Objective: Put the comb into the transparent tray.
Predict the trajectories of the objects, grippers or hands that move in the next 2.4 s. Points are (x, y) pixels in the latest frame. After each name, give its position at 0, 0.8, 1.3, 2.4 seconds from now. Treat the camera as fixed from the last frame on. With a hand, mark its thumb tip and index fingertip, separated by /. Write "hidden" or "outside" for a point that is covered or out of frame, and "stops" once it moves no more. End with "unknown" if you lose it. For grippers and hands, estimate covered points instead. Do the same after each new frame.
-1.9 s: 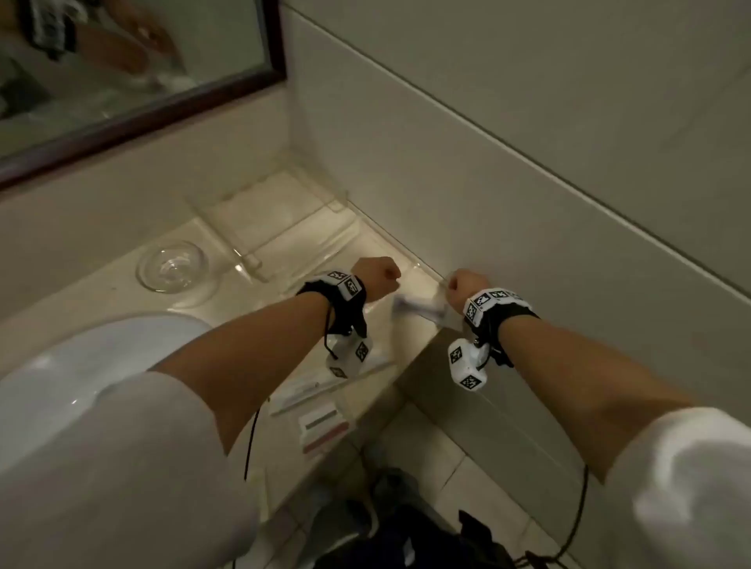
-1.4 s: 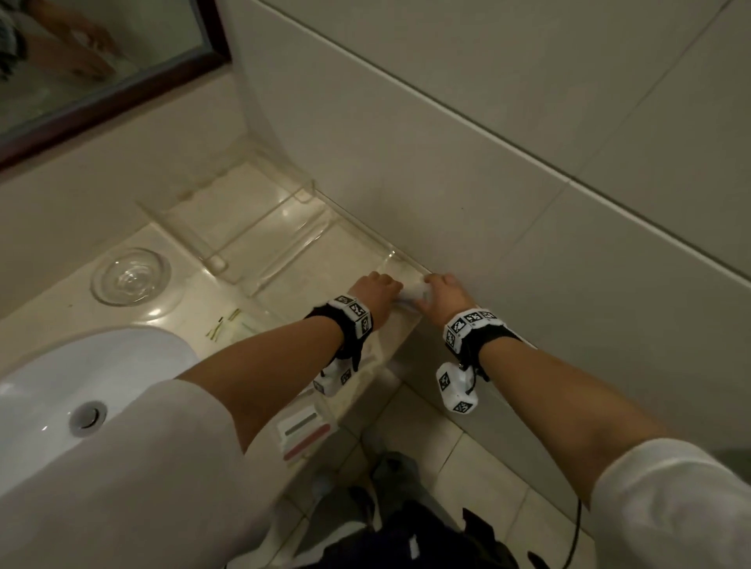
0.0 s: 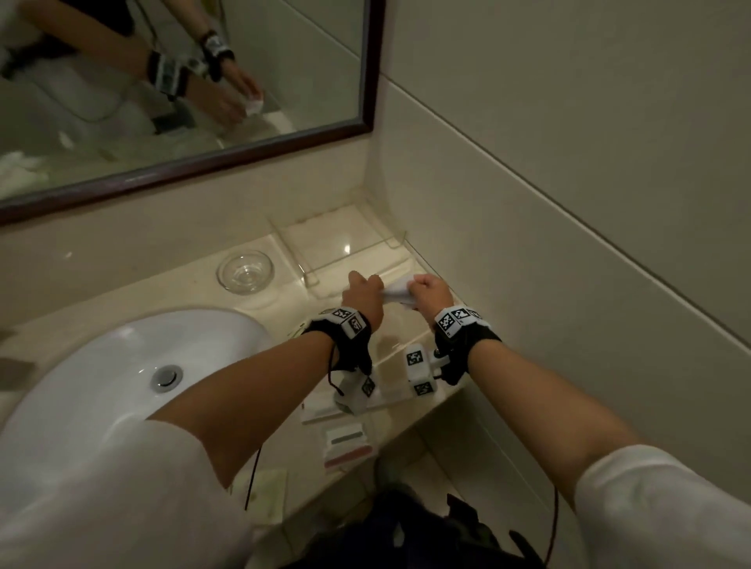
left hand: (373, 299)/(379, 289) (391, 292)/(381, 298) (381, 272)/(376, 285) (383, 288)/(384, 289)
right hand: (407, 285)/(402, 285) (422, 274)/(420, 272) (425, 266)/(423, 259) (422, 270)/(417, 265)

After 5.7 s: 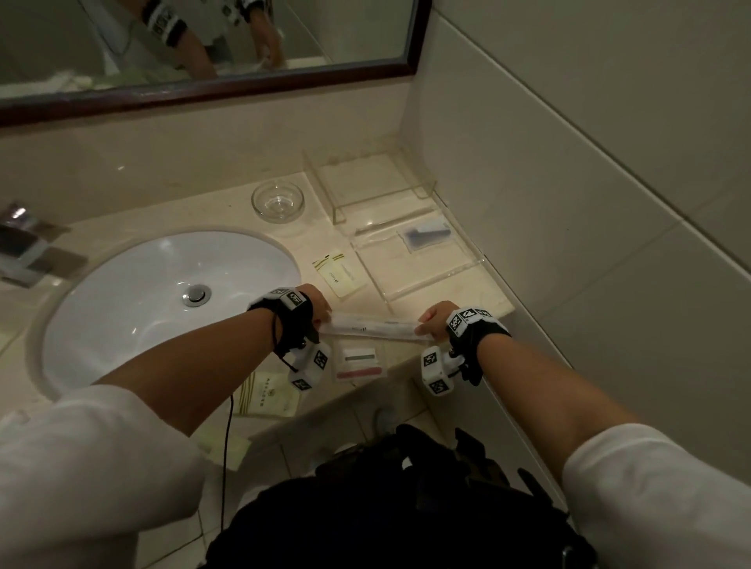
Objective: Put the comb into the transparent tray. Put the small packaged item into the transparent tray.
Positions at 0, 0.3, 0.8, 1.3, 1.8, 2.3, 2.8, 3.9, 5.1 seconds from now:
long white packet: (374, 327) (381, 297) (408, 249) (419, 244) (422, 246) (423, 243) (423, 242) (424, 235) (424, 235)
left hand: (327, 318)/(325, 314) (333, 290)/(332, 289) (354, 254)/(358, 249) (373, 255)/(372, 252) (372, 255)/(370, 256) (377, 261)/(365, 261) (375, 263)/(364, 261) (330, 259)/(310, 246) (324, 259)/(317, 252)
right hand: (413, 331)/(420, 329) (424, 306)/(429, 304) (444, 255)/(453, 253) (452, 239)/(458, 243) (458, 243)/(458, 244) (464, 234)/(465, 234) (463, 247)/(464, 238) (369, 236)/(374, 226) (347, 284)/(359, 268)

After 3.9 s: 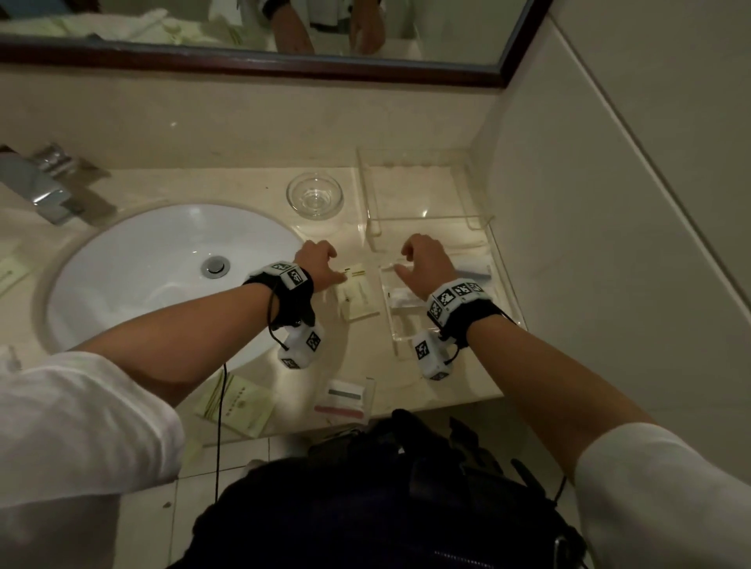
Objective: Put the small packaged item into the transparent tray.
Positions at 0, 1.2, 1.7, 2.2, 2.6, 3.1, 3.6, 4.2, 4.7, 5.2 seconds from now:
small pale yellow striped packet: (357, 292) (354, 289) (359, 266) (396, 261) (422, 266) (419, 268) stops
left hand: (348, 275)/(332, 254) (341, 274)/(337, 263) (339, 267)/(337, 257) (374, 243)/(369, 254) (399, 250)/(394, 254) (390, 253)/(383, 258) (383, 255)/(376, 260) (383, 259)/(377, 255) (381, 261)/(383, 255) (381, 262)/(381, 260)
right hand: (394, 265)/(404, 254) (356, 308)/(376, 293) (375, 271)/(382, 262) (410, 260)/(421, 251) (437, 254)/(445, 254) (433, 258)/(437, 257) (427, 259)/(431, 261) (426, 259)/(432, 261) (428, 262)/(435, 258) (427, 265)/(427, 266)

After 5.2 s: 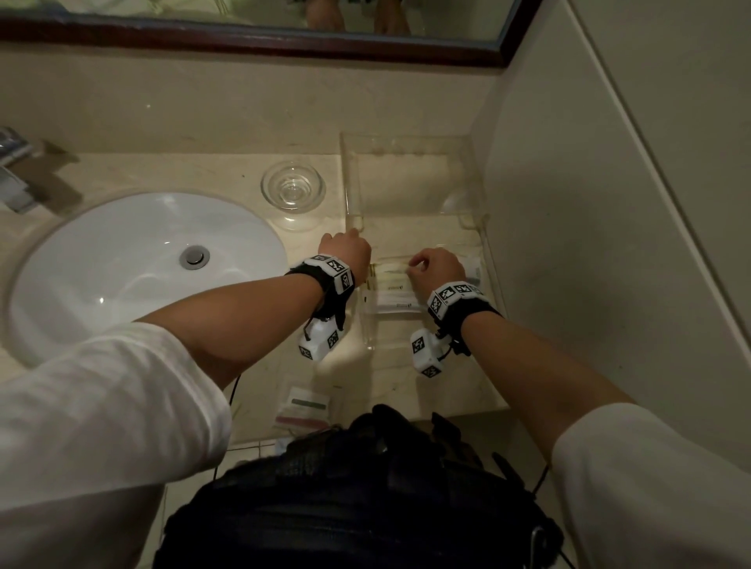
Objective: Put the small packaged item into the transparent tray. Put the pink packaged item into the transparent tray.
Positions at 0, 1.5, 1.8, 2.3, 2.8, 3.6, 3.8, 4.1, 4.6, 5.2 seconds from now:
clear packet with pink and grey strips: (306, 409) (306, 409) (306, 409) (306, 409) (309, 408) (318, 345) (332, 329) (365, 312) (417, 286) (446, 275)
left hand: (359, 262)/(361, 260) (307, 322)/(300, 312) (298, 366)/(299, 341) (292, 404)/(298, 366) (293, 402)/(300, 374) (306, 321)/(302, 323) (316, 307)/(313, 309) (343, 291)/(343, 290) (391, 263)/(393, 266) (423, 252)/(422, 259)
right hand: (409, 266)/(409, 267) (343, 311)/(362, 307) (321, 359)/(342, 346) (325, 418)/(341, 382) (326, 409)/(339, 381) (342, 336)/(345, 340) (355, 319)/(359, 323) (384, 298)/(387, 305) (438, 276)/(439, 281) (469, 261)/(470, 271)

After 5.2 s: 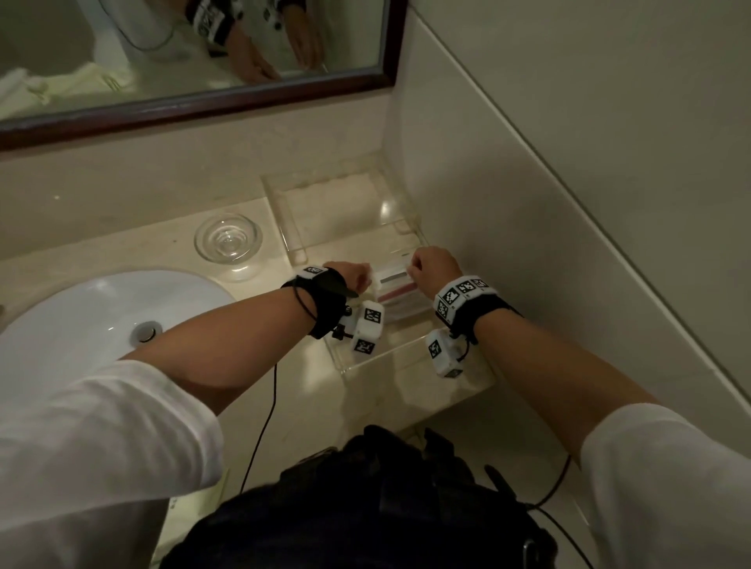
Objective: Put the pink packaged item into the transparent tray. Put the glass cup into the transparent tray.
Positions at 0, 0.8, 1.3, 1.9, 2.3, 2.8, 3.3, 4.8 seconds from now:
left hand: (368, 267)/(367, 274) (383, 268)/(380, 274) (388, 272)/(381, 272) (383, 264)/(377, 276) (378, 268)/(376, 280) (333, 284)/(336, 288) (226, 254)/(225, 259) (206, 261)/(211, 262)
right hand: (412, 263)/(416, 272) (422, 262)/(422, 262) (432, 259)/(426, 263) (400, 269)/(423, 254) (398, 276)/(424, 254) (374, 272)/(388, 258) (261, 251)/(276, 258) (237, 260)/(233, 265)

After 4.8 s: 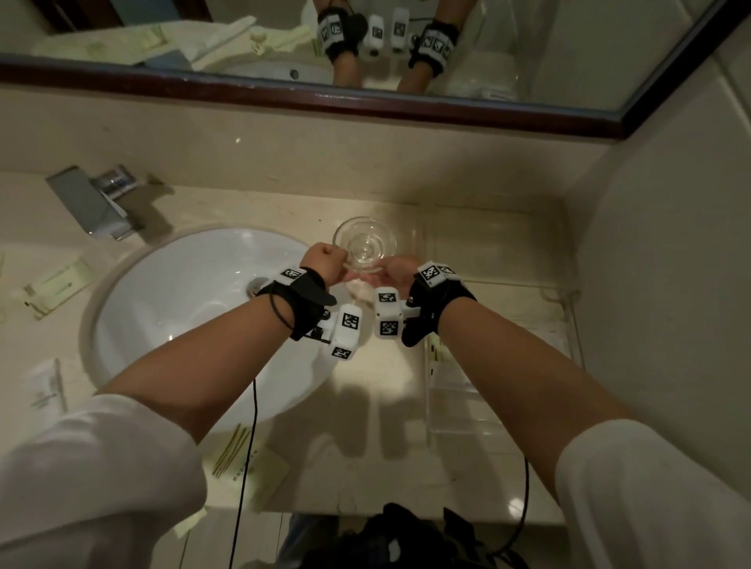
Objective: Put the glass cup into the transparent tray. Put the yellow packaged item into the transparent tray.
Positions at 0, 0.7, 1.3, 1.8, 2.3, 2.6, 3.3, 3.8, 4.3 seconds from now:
shallow clear glass cup: (365, 243) (472, 210) (501, 221) stops
left hand: (343, 256)/(348, 260) (455, 223)/(457, 220) (486, 228)/(483, 227) (480, 233)/(479, 227) (485, 235)/(490, 232) (486, 234)/(492, 236) (437, 238)/(444, 242) (293, 296)/(296, 300) (205, 380)/(212, 377)
right hand: (371, 266)/(365, 270) (485, 233)/(476, 231) (509, 243)/(504, 243) (511, 239)/(505, 242) (515, 239)/(505, 243) (516, 237)/(506, 245) (507, 233)/(507, 241) (363, 282)/(362, 291) (243, 387)/(254, 395)

